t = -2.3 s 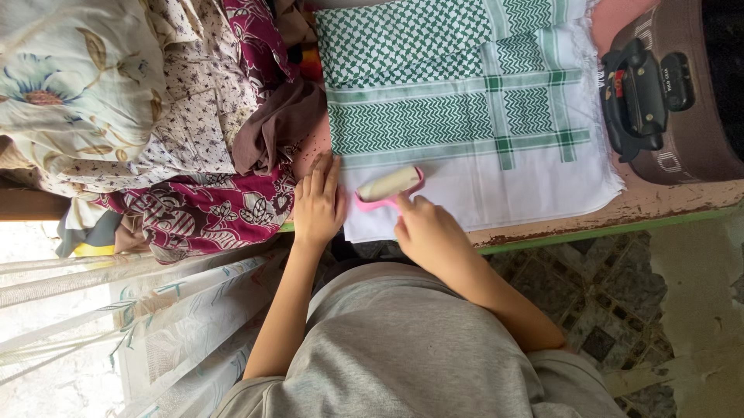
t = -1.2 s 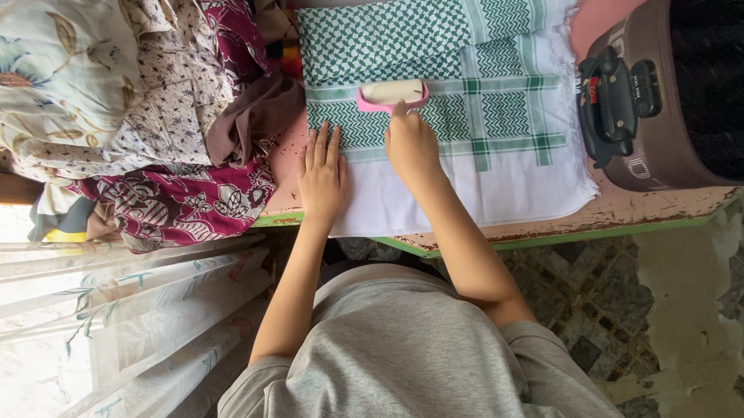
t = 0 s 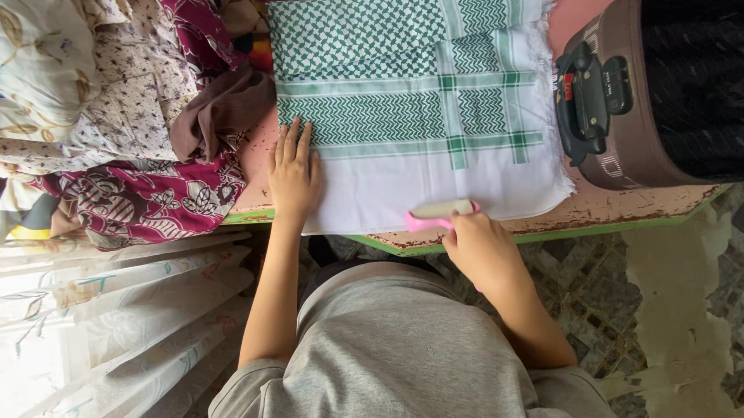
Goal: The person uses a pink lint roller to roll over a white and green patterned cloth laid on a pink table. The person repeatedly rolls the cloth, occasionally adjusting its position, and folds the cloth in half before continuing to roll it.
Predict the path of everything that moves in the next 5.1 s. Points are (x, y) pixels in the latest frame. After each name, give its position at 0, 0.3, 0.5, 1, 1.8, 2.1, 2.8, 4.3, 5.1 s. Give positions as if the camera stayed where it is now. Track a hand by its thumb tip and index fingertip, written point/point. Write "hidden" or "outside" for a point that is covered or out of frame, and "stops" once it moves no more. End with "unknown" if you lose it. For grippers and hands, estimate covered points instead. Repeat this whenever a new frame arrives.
pink lint roller: (442, 215) (433, 131) (430, 96) (468, 197) (464, 182) (375, 185) (304, 129) (393, 162) (451, 173)
left hand: (315, 154)/(306, 123) (313, 154)/(306, 123) (312, 155)/(305, 128) (299, 223)/(292, 225) (287, 216)/(274, 227) (301, 211)/(265, 165) (296, 216)/(258, 158) (301, 151)/(302, 121) (377, 157)/(367, 123)
right hand: (452, 226)/(456, 223) (437, 150)/(442, 149) (422, 120)/(435, 104) (493, 199)/(502, 192) (475, 181)/(495, 182) (391, 186)/(404, 171) (307, 150)/(314, 134) (397, 180)/(405, 175) (458, 191)/(464, 191)

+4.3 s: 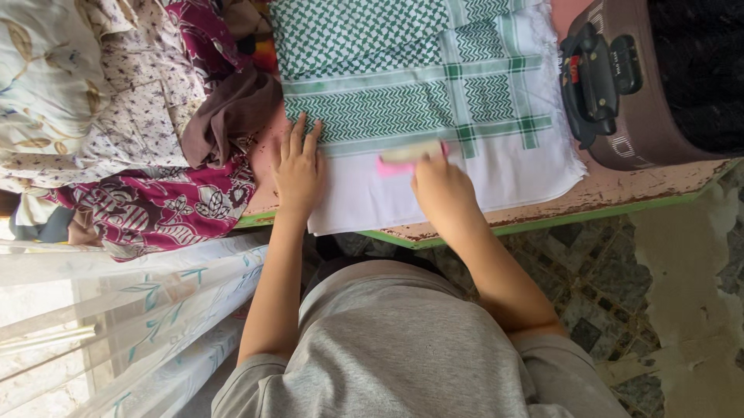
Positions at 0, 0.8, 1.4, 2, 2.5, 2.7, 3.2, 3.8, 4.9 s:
pink lint roller: (413, 157) (472, 166) (492, 89) (518, 78) (535, 179) (528, 110) (547, 164) (390, 196) (341, 187)
left hand: (317, 151)/(317, 120) (395, 153)/(383, 118) (390, 154)/(379, 121) (343, 162)/(320, 135) (342, 161)/(318, 135) (342, 162)/(318, 136) (313, 195)/(291, 196) (315, 225)/(313, 231) (315, 208)/(272, 156)
right hand: (418, 175)/(426, 170) (480, 183)/(486, 183) (495, 108)/(505, 90) (517, 102)/(535, 82) (548, 191)/(551, 195) (529, 127)/(541, 114) (565, 195)/(578, 164) (408, 196)/(415, 188) (356, 217)/(349, 191)

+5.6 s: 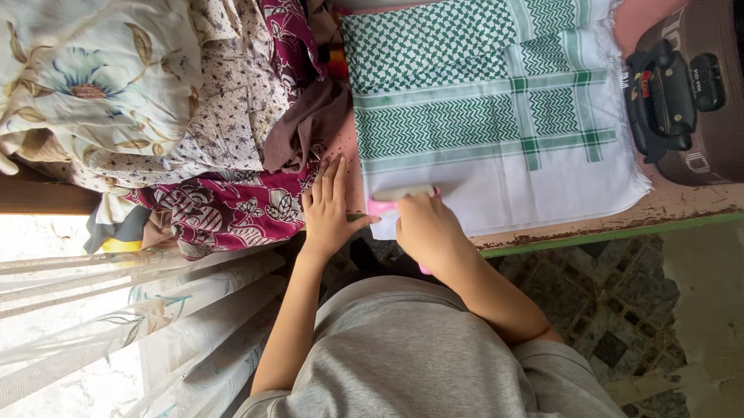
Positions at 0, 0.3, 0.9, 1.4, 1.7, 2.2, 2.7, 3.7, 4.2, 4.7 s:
pink lint roller: (403, 197) (406, 99) (443, 145) (459, 205) (484, 150) (519, 203) (536, 86) (601, 130) (601, 104) (587, 202)
left hand: (379, 220)/(340, 160) (373, 199)/(345, 156) (372, 169)/(368, 136) (369, 172)/(367, 138) (406, 198)/(406, 161) (418, 197)/(411, 162) (487, 185)/(479, 148) (492, 187)/(485, 151) (488, 189)/(483, 153) (390, 237)/(373, 231)
right hand: (410, 217)/(411, 217) (401, 133)/(411, 104) (445, 165)/(449, 150) (465, 218)/(469, 224) (489, 167)/(489, 157) (532, 221)/(525, 202) (530, 121)/(541, 93) (609, 147)/(608, 131) (604, 118)/(603, 114) (622, 206)/(622, 186)

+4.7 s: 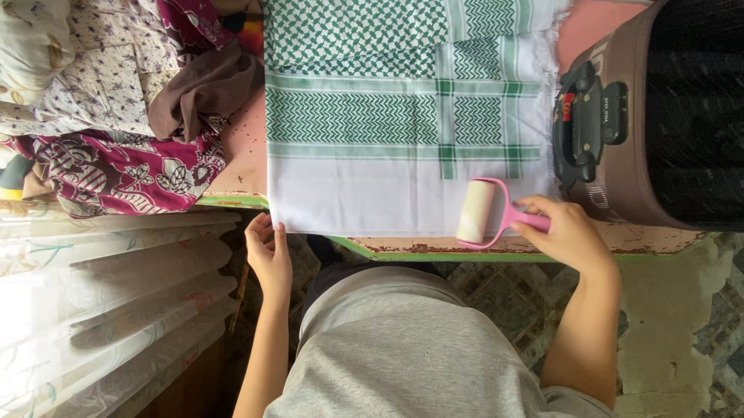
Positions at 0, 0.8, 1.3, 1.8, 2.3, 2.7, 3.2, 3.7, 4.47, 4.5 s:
pink lint roller: (482, 212) (359, 197) (374, 196) (290, 192) (297, 84) (308, 200) (343, 113) (361, 149) (412, 143) (415, 124)
left hand: (279, 223)/(267, 216) (262, 222)/(258, 221) (261, 184)/(215, 137) (271, 184)/(224, 135) (257, 172)/(236, 138) (275, 167)/(283, 136) (284, 169)/(281, 131) (282, 167)/(278, 130) (361, 169)/(345, 129) (364, 169)/(348, 131)
right hand: (511, 221)/(519, 201) (371, 204)/(384, 201) (386, 202)/(402, 207) (300, 226)/(299, 198) (296, 121)/(303, 90) (310, 217)/(312, 210) (341, 138)/(348, 118) (362, 166)/(370, 167) (408, 159)/(414, 157) (411, 144)/(417, 138)

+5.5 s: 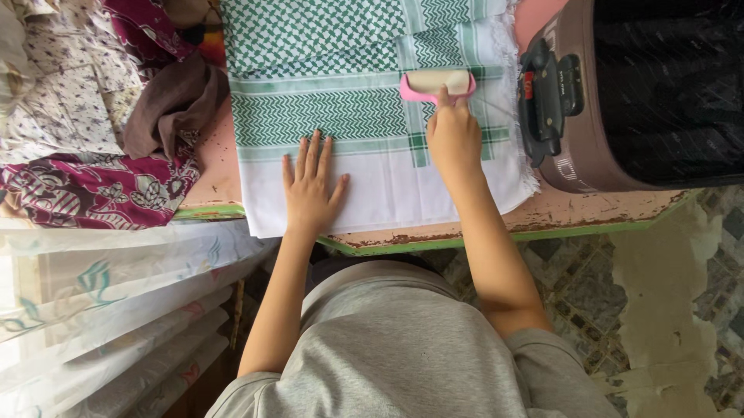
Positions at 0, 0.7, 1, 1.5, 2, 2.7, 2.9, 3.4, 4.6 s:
pink lint roller: (437, 86) (477, 110) (480, 124) (473, 144) (444, 172) (274, 207) (278, 202) (436, 189) (275, 114)
left hand: (344, 176)/(326, 137) (342, 173)/(325, 135) (342, 174)/(324, 136) (346, 175)/(328, 137) (260, 210)/(240, 200) (246, 232)/(245, 238) (241, 227)/(237, 233) (252, 200)/(241, 183) (221, 143)/(191, 115)
right hand: (438, 112)/(447, 85) (477, 128)/(485, 106) (480, 145)/(484, 124) (479, 172)/(481, 144) (471, 201)/(475, 169) (291, 210)/(312, 210) (294, 205)/(313, 200) (451, 193)/(475, 189) (290, 116)/(302, 117)

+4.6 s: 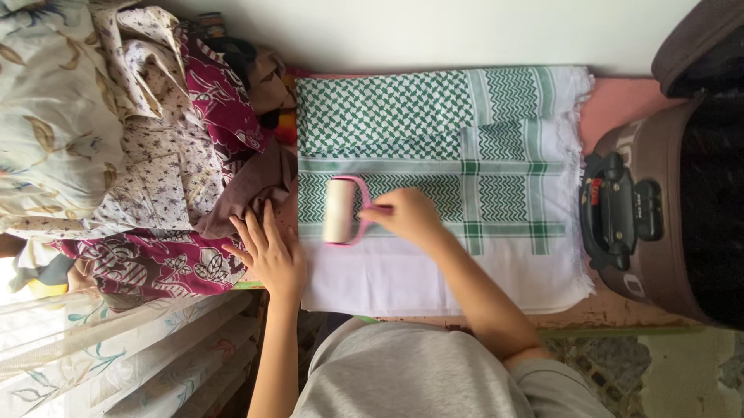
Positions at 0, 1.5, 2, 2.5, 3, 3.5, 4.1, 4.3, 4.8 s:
pink lint roller: (345, 210) (448, 263) (368, 289) (509, 306) (458, 293) (450, 180) (492, 252) (481, 186) (516, 299)
left hand: (287, 230)/(264, 203) (294, 235)/(267, 210) (320, 263)/(318, 240) (340, 263)/(331, 233) (399, 239)/(408, 214) (395, 241)/(405, 213) stops
right hand: (362, 216)/(370, 213) (462, 272)/(473, 268) (384, 295)/(397, 295) (525, 314)/(536, 323) (471, 329)/(464, 302) (441, 209)/(449, 184) (482, 259)/(462, 242) (475, 213)/(483, 186) (527, 320)/(493, 298)

